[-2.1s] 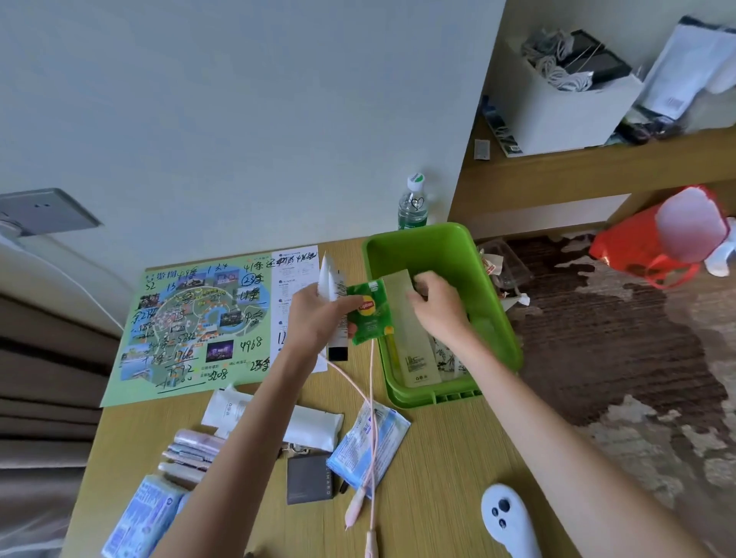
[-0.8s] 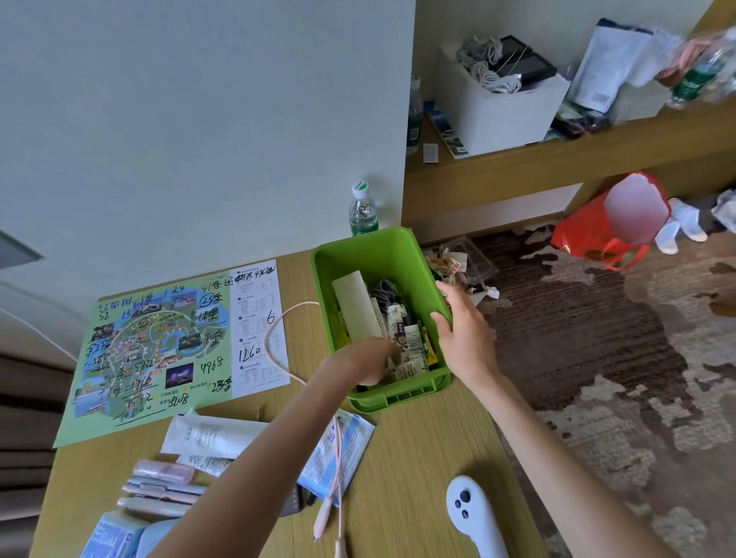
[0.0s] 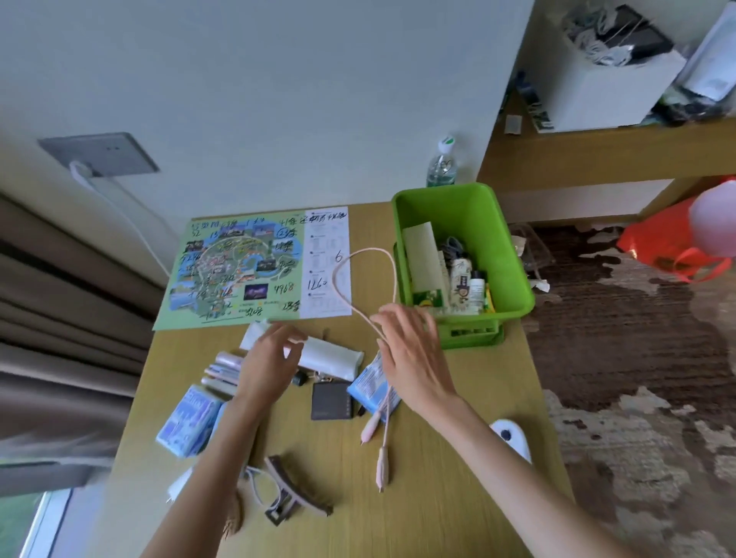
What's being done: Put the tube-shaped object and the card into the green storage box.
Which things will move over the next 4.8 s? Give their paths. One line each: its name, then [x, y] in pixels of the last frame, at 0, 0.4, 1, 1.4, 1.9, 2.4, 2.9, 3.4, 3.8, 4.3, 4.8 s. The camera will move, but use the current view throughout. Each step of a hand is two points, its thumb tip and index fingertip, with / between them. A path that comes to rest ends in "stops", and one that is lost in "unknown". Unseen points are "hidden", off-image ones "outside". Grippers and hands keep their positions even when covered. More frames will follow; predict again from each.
long white sealed packet: [311, 353] [311, 353] [311, 353] [304, 339] [299, 329] [316, 312] [368, 229] [434, 253] [424, 275] [424, 264] [424, 264]
small cream tube with black cap: [272, 365] [272, 365] [272, 365] [272, 365] [271, 341] [284, 342] [303, 266] [370, 242] [385, 238] [446, 278] [438, 279]
small pink bottle: [230, 361] [230, 361] [230, 361] [244, 370] [262, 356] [280, 342] [293, 253] [357, 223] [375, 220] hidden hidden
left hand: [297, 343]/[305, 340] [253, 415]/[265, 405] [219, 373]/[234, 352] [235, 370]/[246, 355] [237, 349]/[239, 337] [281, 344]/[281, 327] [305, 254]/[300, 277] [372, 225]/[365, 245] [390, 221]/[381, 241] [442, 250]/[445, 262] [440, 265]/[435, 251]
right hand: [385, 342]/[377, 323] [326, 405]/[318, 390] [271, 363]/[272, 351] [273, 367]/[276, 350] [311, 348]/[320, 332] [330, 325]/[334, 311] [365, 242]/[379, 249] [432, 257]/[438, 259] [433, 284]/[447, 268] [505, 267]/[509, 234] [507, 269]/[511, 233]

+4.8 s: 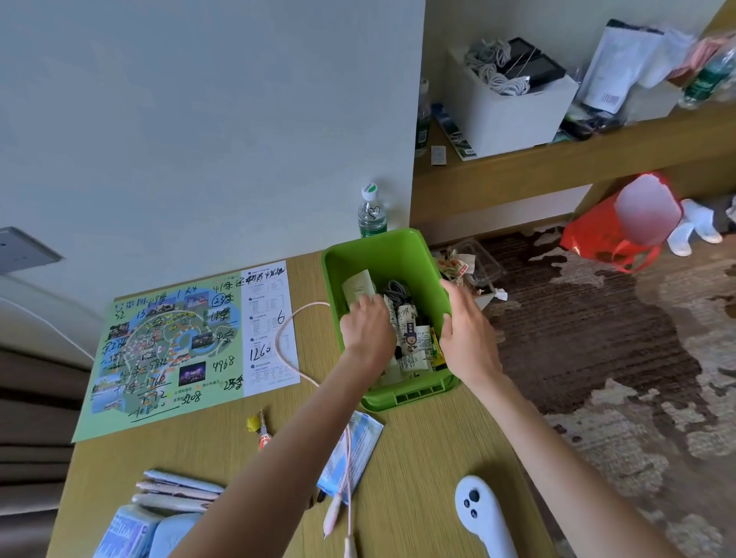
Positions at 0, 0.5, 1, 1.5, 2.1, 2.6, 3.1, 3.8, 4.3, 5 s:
black square card case: [291, 491] [291, 491] [291, 491] [295, 486] [223, 484] [261, 499] [274, 481] [278, 472] [271, 392] [391, 357]
keys with orange and yellow charms: [261, 431] [261, 431] [261, 431] [261, 431] [261, 431] [261, 431] [272, 438] [281, 430] [281, 337] [406, 315]
blue and white flat packet: [351, 454] [351, 454] [346, 448] [334, 461] [356, 450] [383, 471] [370, 476] [430, 349] [415, 315] hidden
thin white pen with black cap: hidden hidden hidden [278, 525] [278, 525] [292, 493] [271, 451] [357, 348] hidden hidden
left hand: [380, 320]/[374, 305] [292, 363]/[297, 356] [277, 509]/[276, 481] [296, 512]/[286, 457] [217, 456]/[230, 469] [258, 448]/[241, 454] [271, 433]/[251, 449] [279, 426]/[273, 430] [276, 334]/[277, 347] [408, 316]/[392, 318]
right hand: [446, 316]/[444, 279] [387, 367]/[379, 334] [336, 500]/[311, 458] [324, 455]/[330, 458] [307, 407]/[318, 433] [328, 460]/[327, 462] [312, 439]/[322, 438] [388, 326]/[392, 329] [409, 266]/[421, 270] [449, 320]/[449, 290]

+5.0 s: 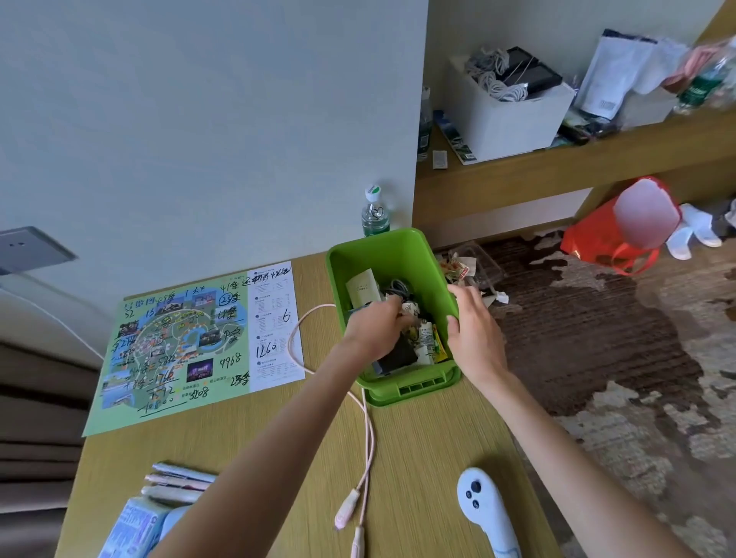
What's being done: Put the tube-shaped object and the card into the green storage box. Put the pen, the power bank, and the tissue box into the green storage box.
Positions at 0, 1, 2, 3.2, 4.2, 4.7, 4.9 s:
black square card case: [394, 352] [402, 325] stops
thick white pen with pink tip: [173, 494] [173, 494] [173, 494] [121, 482] outside [132, 503] [148, 494]
pair of blue and pink pens: [182, 476] [182, 476] [165, 477] [213, 446] [181, 531] [201, 444] [239, 409]
light blue power bank: [173, 557] [173, 557] [173, 557] [173, 557] outside [196, 476] [222, 450]
left hand: [411, 311]/[396, 314] [313, 318]/[320, 314] [136, 520]/[132, 508] [117, 491]/[98, 502] outside [152, 546]/[116, 518] [161, 532]/[125, 513]
right hand: [450, 316]/[451, 286] [405, 325]/[406, 296] [177, 482]/[182, 468] [221, 456]/[223, 460] [198, 539]/[151, 543] [198, 522]/[220, 457] [193, 481]/[243, 432]

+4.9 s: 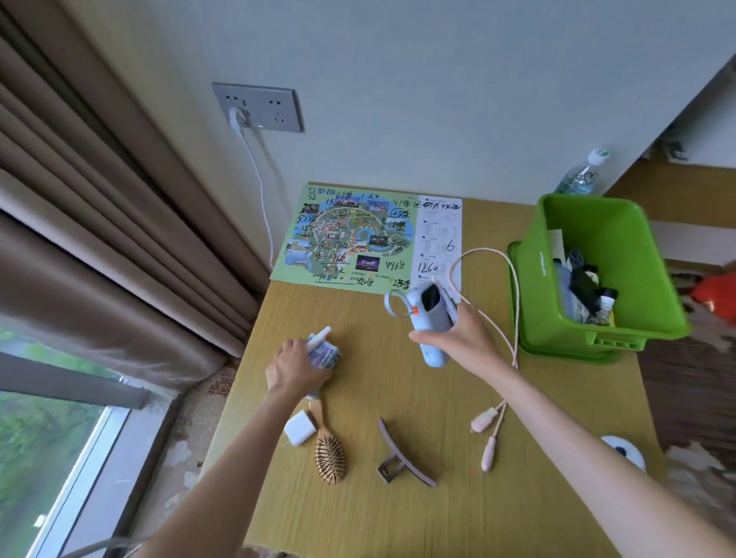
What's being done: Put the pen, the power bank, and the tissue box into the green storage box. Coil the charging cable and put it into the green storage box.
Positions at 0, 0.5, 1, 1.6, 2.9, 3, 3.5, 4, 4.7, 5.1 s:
thick white pen with pink tip: [316, 341] [461, 211] [481, 202] [482, 202] [626, 322] [632, 305] [574, 228] [577, 255] [570, 286] [570, 286]
pair of blue and pink pens: [449, 298] [644, 233] [657, 188] [602, 225] [730, 263] [730, 262] [607, 266] hidden hidden hidden
light blue power bank: [430, 323] [573, 236] [601, 221] [564, 250] [574, 250] stops
blue tissue pack: [322, 358] [484, 242] [507, 224] [508, 224] [623, 305] stops
left hand: [331, 371]/[302, 346] [504, 239]/[476, 243] [531, 219]/[501, 226] [531, 216]/[495, 222] [596, 308]/[653, 304] [600, 291]/[651, 285] [592, 221]/[568, 246] [592, 260]/[580, 249] [427, 395]/[418, 390] [366, 436]/[368, 420]
right hand: [410, 335]/[435, 319] [564, 227]/[568, 241] [590, 244]/[634, 223] [584, 265]/[587, 231] [684, 271]/[670, 273] [683, 270]/[669, 272] [582, 278]/[585, 274] [633, 304]/[627, 292] [502, 420]/[490, 401] [488, 423]/[476, 415]

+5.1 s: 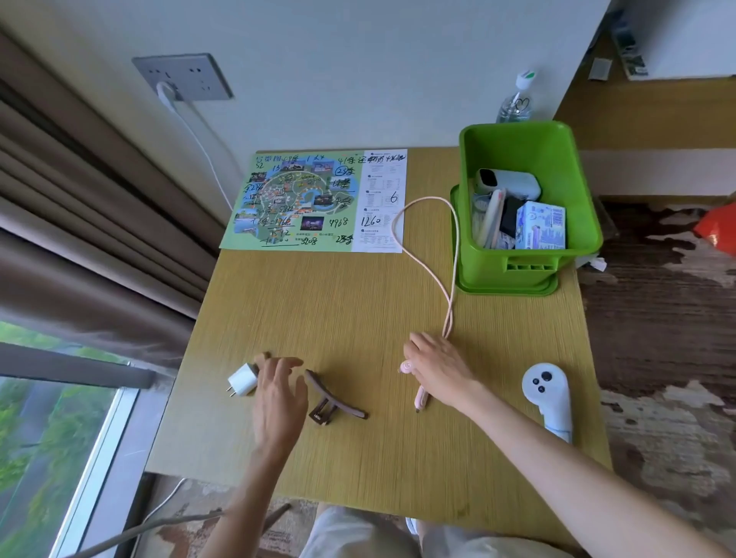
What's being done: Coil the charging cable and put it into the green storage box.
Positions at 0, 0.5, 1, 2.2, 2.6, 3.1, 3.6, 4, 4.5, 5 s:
white charger plug: [243, 380] [249, 375] [249, 323] [371, 75] [419, 16] outside [317, 71] [352, 67] [354, 62] [318, 42]
pink charging cable: [447, 299] [425, 298] [413, 285] [466, 251] [491, 253] [503, 160] [458, 139] [447, 141] [461, 143] [451, 154]
left hand: [299, 380]/[300, 366] [257, 361]/[244, 363] [262, 328]/[246, 306] [391, 94]/[394, 31] [436, 37]/outside outside outside outside outside/[416, 1] outside
right hand: [417, 360]/[407, 353] [361, 353]/[367, 350] [337, 311]/[344, 302] [411, 82]/[425, 67] [458, 50]/[472, 20] [538, 26]/[502, 54] outside/[413, 57] [410, 12]/[424, 80] [423, 19]/[428, 90] [429, 63]/[422, 117]

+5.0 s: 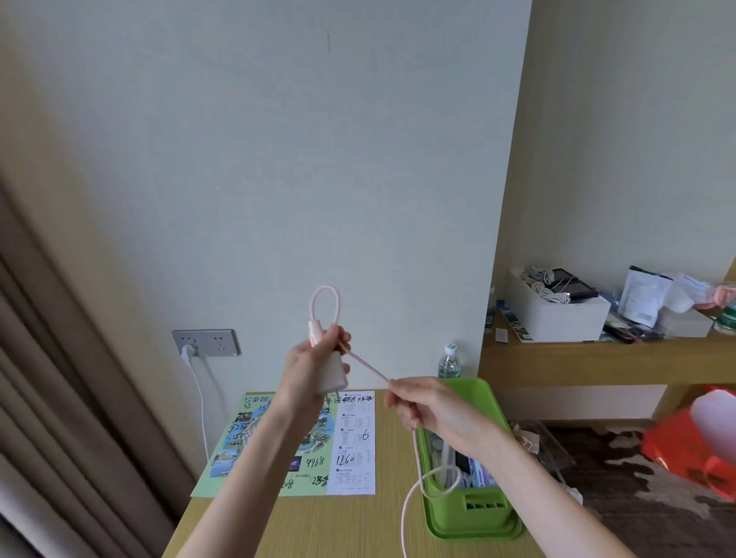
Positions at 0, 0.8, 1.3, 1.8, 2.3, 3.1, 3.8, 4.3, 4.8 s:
white charger plug: [330, 373] [263, 387] [301, 416] [281, 406] [271, 387] [308, 391] [247, 378] [272, 408] [301, 430]
pink charging cable: [406, 414] [359, 396] [331, 388] [329, 357] [306, 346] [310, 357] [251, 365] [285, 381] [324, 395]
left hand: [339, 327]/[347, 339] [290, 344]/[288, 349] [336, 374]/[335, 384] [318, 358]/[302, 367] [286, 333]/[289, 344] [319, 339]/[323, 359] [222, 342]/[230, 348] [290, 349]/[290, 375] [337, 383]/[327, 402]
right hand: [386, 384]/[384, 408] [378, 396]/[379, 408] [342, 365]/[342, 375] [377, 376]/[380, 374] [367, 366]/[360, 371] [317, 363]/[329, 385] [346, 379]/[346, 399] [316, 385]/[313, 400] [320, 355]/[337, 351]

